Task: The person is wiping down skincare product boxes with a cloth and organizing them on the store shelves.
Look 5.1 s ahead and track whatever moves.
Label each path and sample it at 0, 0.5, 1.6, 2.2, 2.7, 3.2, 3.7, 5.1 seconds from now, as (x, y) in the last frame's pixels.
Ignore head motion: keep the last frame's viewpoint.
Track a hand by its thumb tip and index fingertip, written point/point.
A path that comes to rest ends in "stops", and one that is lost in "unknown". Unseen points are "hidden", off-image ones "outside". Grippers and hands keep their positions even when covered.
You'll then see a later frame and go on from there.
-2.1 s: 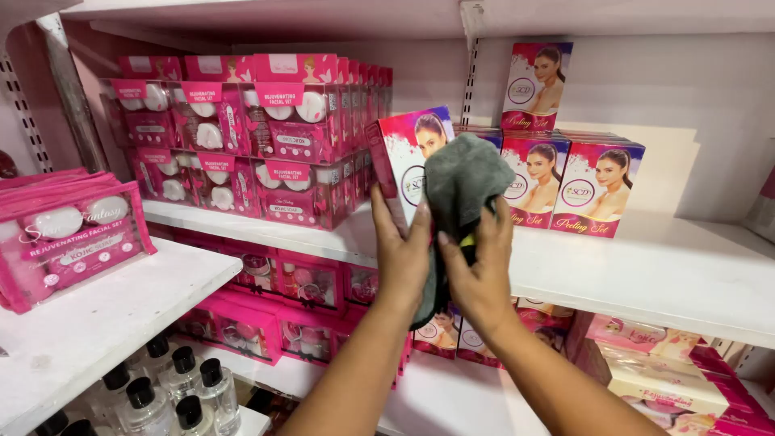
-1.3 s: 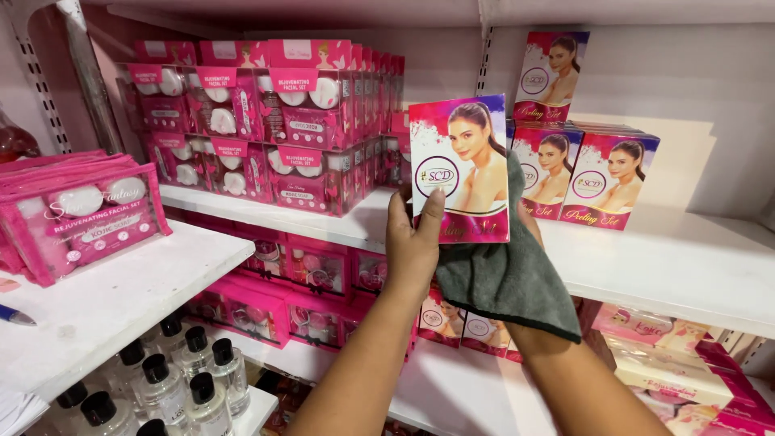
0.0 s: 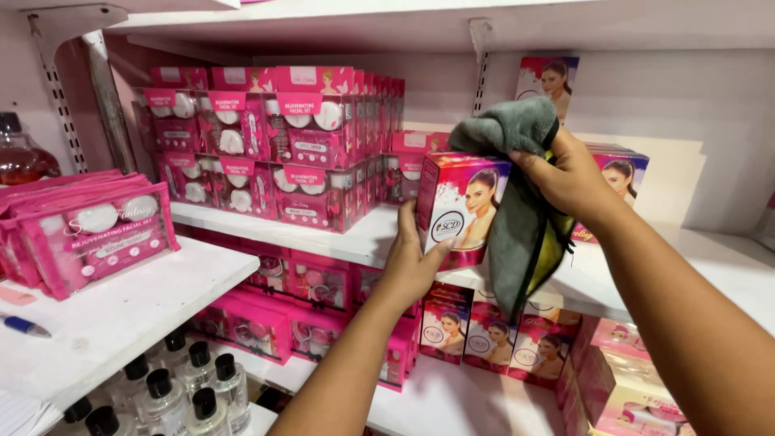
gray and yellow cloth: (523, 182) (459, 158) (493, 206) (479, 201) (564, 241) (596, 221) stops
SCD Peeling Set box: (463, 208) (452, 222) (445, 221) (426, 198) (462, 205) (462, 204) (544, 97) (551, 100)
left hand: (450, 241)/(414, 197) (455, 244)/(415, 199) (474, 248)/(390, 185) (431, 188)/(384, 153) (501, 209)/(423, 184) (473, 189)/(426, 180) (544, 176)/(509, 125) (533, 135)/(527, 142)
right hand: (518, 149)/(515, 127) (450, 177)/(458, 156) (491, 218)/(475, 214) (482, 204)/(465, 203) (573, 259)/(563, 216) (480, 238)/(483, 184) (569, 125)/(578, 83) (564, 127)/(585, 100)

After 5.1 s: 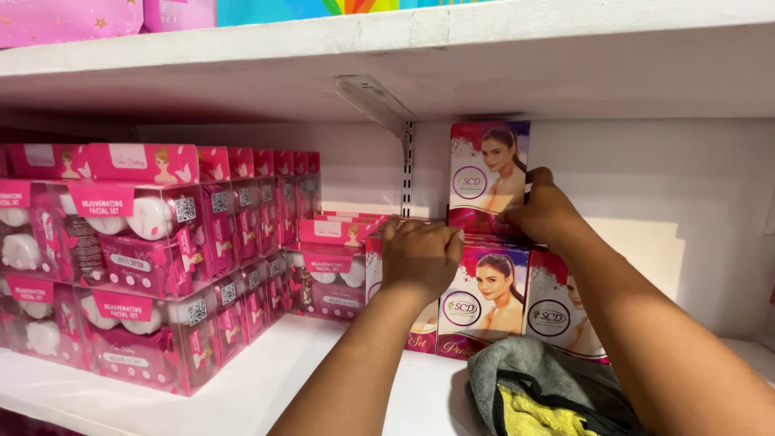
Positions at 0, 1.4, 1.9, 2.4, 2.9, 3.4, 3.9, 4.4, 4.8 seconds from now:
gray and yellow cloth: (545, 394) (545, 394) (545, 394) (545, 394) outside outside outside outside outside
left hand: (457, 234)/(453, 240) (455, 237)/(452, 233) (414, 230)/(413, 215) (392, 370)/(399, 343) outside outside outside outside outside
right hand: (501, 217)/(524, 182) (487, 204)/(536, 191) (434, 227)/(435, 202) (430, 406)/(412, 321) outside/(493, 406) outside outside outside outside

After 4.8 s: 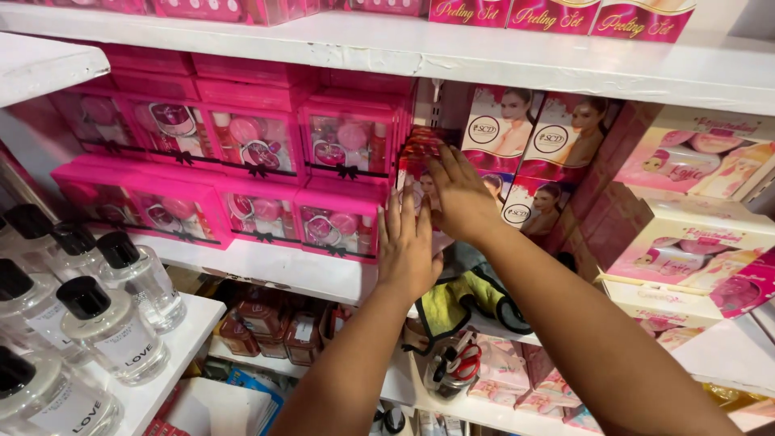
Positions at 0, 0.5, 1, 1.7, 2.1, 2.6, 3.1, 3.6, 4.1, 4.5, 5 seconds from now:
gray and yellow cloth: (466, 303) (466, 303) (466, 303) (466, 303) (495, 298) (477, 282) (410, 178) (435, 26) outside outside outside
SCD Peeling Set box: (419, 190) (419, 190) (436, 185) (459, 217) (390, 237) (396, 247) (417, 277) (410, 213) (340, 148) outside outside
left hand: (438, 258)/(423, 203) (435, 262)/(415, 199) (428, 260)/(412, 197) (473, 244)/(446, 212) (402, 254)/(373, 236) (404, 257)/(368, 238) (444, 280)/(404, 208) (403, 233)/(372, 143) (340, 157)/(285, 63) (269, 70)/(272, 51) (258, 25)/(236, 8)
right hand: (432, 208)/(431, 159) (423, 209)/(433, 164) (447, 204)/(444, 182) (483, 215)/(459, 160) (469, 257)/(501, 231) (473, 278)/(482, 239) (415, 240)/(433, 131) (422, 100)/outside (337, 75)/outside (311, 127)/outside (326, 30)/outside

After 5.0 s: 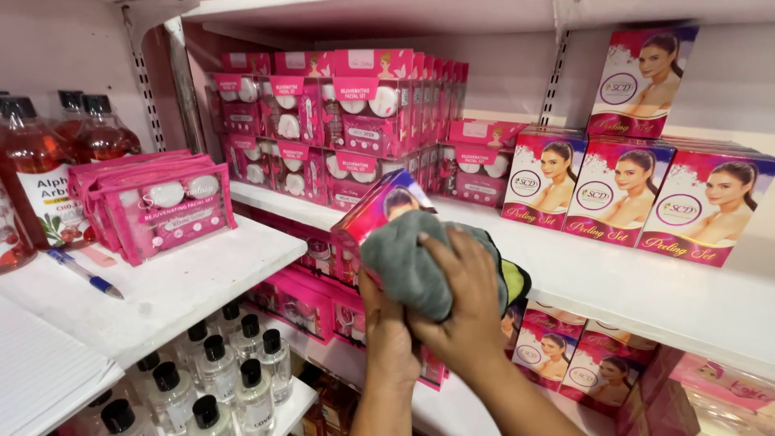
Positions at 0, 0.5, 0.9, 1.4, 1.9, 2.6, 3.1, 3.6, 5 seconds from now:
gray and yellow cloth: (430, 260) (507, 210) (511, 233) (492, 174) (525, 174) (386, 223) (597, 204) (760, 251) outside
SCD Peeling Set box: (385, 218) (403, 236) (416, 229) (433, 225) (447, 188) (462, 216) (479, 193) (585, 178) (774, 69)
left hand: (389, 276)/(380, 249) (384, 258)/(388, 247) (455, 257)/(404, 240) (425, 262)/(411, 222) (421, 214)/(412, 192) (441, 230)/(425, 195) (463, 217)/(444, 189) (561, 215)/(523, 178) (723, 143)/(673, 109)
right hand: (415, 292)/(432, 238) (490, 232)/(505, 198) (473, 248)/(535, 220) (479, 207)/(482, 161) (515, 194)/(476, 186) (497, 208)/(480, 208) (615, 205)/(577, 214) (768, 285)/(744, 220) (774, 95)/outside

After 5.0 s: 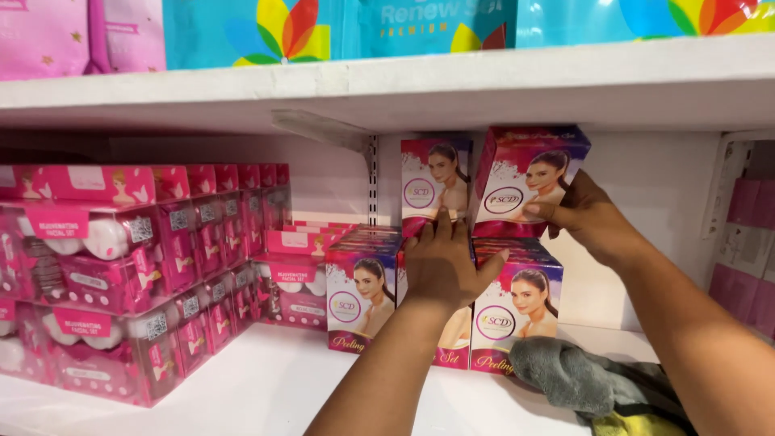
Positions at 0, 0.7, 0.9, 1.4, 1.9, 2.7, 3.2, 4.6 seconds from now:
gray and yellow cloth: (593, 385) (593, 385) (593, 385) (593, 385) (593, 385) (593, 385) (593, 385) (540, 402)
SCD Peeling Set box: (527, 182) (520, 188) (515, 187) (515, 190) (510, 188) (504, 185) stops
left hand: (503, 257)/(458, 218) (439, 224)/(401, 185) (440, 238)/(397, 179) (441, 238)/(406, 162) (451, 233)/(428, 161) (459, 220)/(449, 160) (424, 310)/(421, 240) outside
right hand: (533, 206)/(541, 179) (529, 205)/(552, 176) (530, 222)/(558, 174) (533, 225)/(553, 206) (538, 218)/(545, 206) (485, 247)/(481, 216) (440, 308)/(435, 262) outside/(591, 399)

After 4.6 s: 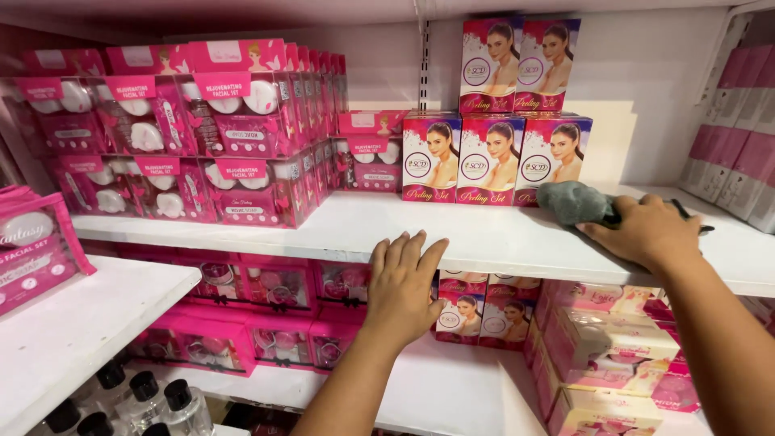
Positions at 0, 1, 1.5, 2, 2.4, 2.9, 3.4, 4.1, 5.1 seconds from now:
gray and yellow cloth: (587, 206) (514, 311) (537, 311) (525, 300) (512, 294) (500, 287) (489, 294) (476, 331) (531, 275)
SCD Peeling Set box: (463, 280) (463, 280) (463, 280) (466, 256) (466, 253) (466, 261) (457, 275) (453, 306) (462, 426)
left hand: (442, 302)/(442, 239) (440, 344)/(447, 294) (472, 306)/(441, 268) (465, 257)/(433, 238) (472, 261)/(437, 240) (465, 269)/(448, 246) (445, 286)/(433, 264) (441, 321)/(426, 295) (448, 389)/(425, 336)
right hand: (580, 232)/(617, 210) (496, 330)/(516, 312) (528, 316)/(533, 301) (511, 306)/(530, 296) (514, 303)/(529, 287) (494, 297)/(511, 283) (460, 304)/(499, 282) (467, 350)/(486, 328) (529, 277)/(531, 224)

